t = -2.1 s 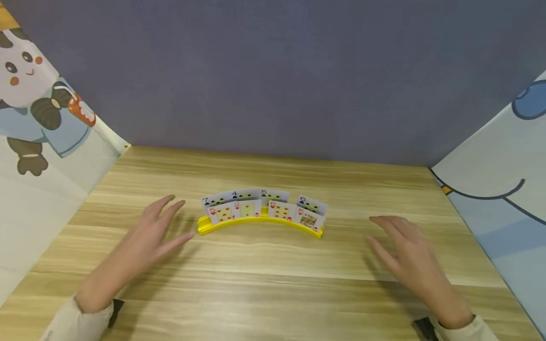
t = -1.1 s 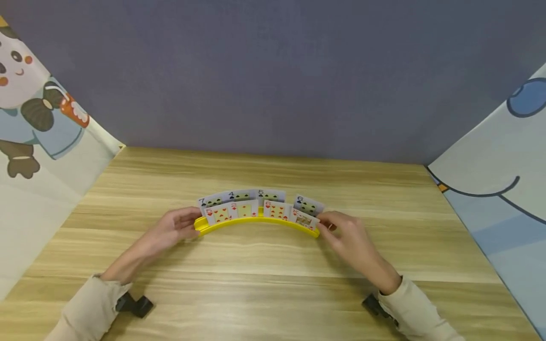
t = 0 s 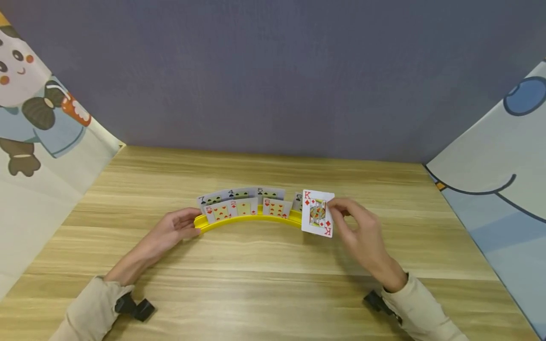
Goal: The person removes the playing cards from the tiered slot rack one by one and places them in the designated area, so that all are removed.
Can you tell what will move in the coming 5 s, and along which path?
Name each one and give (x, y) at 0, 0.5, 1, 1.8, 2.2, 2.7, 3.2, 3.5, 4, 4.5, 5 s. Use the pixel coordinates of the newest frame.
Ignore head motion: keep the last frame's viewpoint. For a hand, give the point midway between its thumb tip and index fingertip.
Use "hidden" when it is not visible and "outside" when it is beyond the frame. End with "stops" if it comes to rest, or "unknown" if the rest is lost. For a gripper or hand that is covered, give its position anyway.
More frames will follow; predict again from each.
king of diamonds playing card: (317, 213) (338, 189) (345, 167) (338, 162) (330, 171) (325, 181) stops
right hand: (334, 208) (353, 189) (363, 163) (350, 159) (341, 171) (336, 180) (334, 186) (333, 188) (332, 190) (332, 190) (331, 184)

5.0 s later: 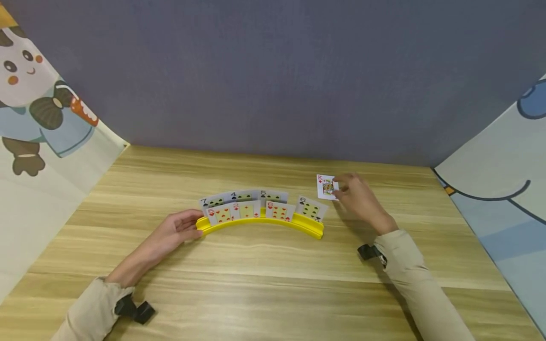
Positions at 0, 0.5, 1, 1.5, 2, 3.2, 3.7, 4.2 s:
six of hearts playing card: (280, 211) (280, 211) (280, 211) (280, 211) (280, 212) (280, 207) (284, 204) (296, 190)
right hand: (336, 187) (328, 182) (321, 183) (301, 200) (291, 215) (287, 224) (292, 209) (306, 194)

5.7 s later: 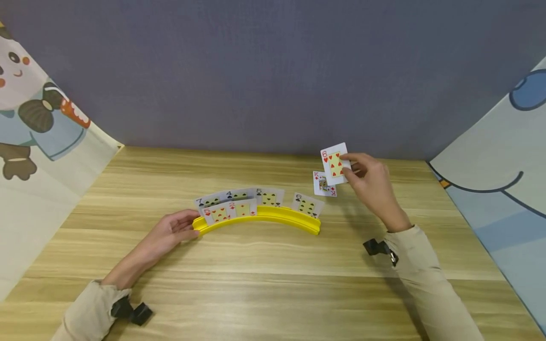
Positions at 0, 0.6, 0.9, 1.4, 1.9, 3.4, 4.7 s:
six of hearts playing card: (336, 164) (345, 168) (348, 173) (351, 182) stops
right hand: (346, 163) (356, 167) (358, 172) (360, 181) (358, 187) (356, 188) (332, 173)

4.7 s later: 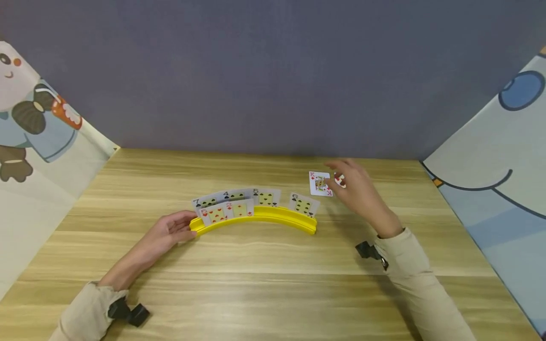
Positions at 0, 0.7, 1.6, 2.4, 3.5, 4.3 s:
right hand: (328, 173) (296, 178) (249, 207) (249, 213) (254, 215) (255, 214)

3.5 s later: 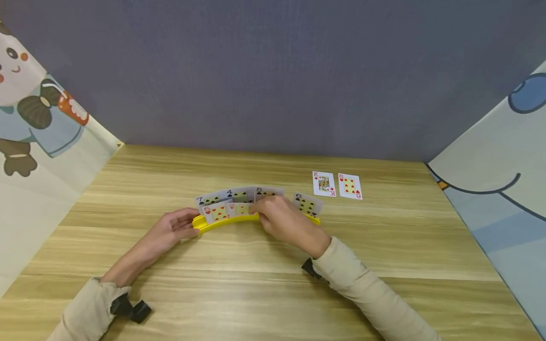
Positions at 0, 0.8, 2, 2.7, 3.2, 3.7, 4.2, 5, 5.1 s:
two of diamonds playing card: (242, 209) (242, 206) (294, 173) (341, 149) (360, 151) (370, 152) (379, 161) (380, 180) (380, 181)
right hand: (257, 214) (258, 213) (311, 181) (359, 158) (374, 156) (384, 151) (393, 159) (390, 179) (389, 181)

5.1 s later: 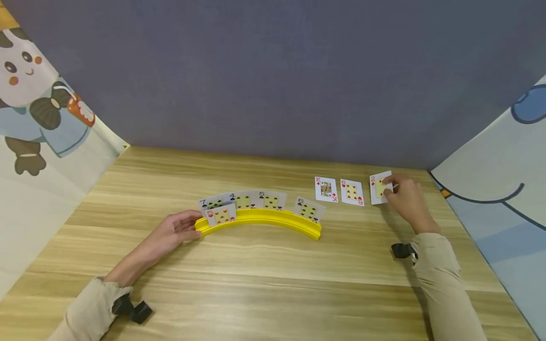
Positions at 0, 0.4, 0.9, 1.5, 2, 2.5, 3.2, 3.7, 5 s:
right hand: (391, 187) (386, 193) (382, 198) (381, 197) (382, 196) (375, 189) (342, 184) (316, 184) (226, 214)

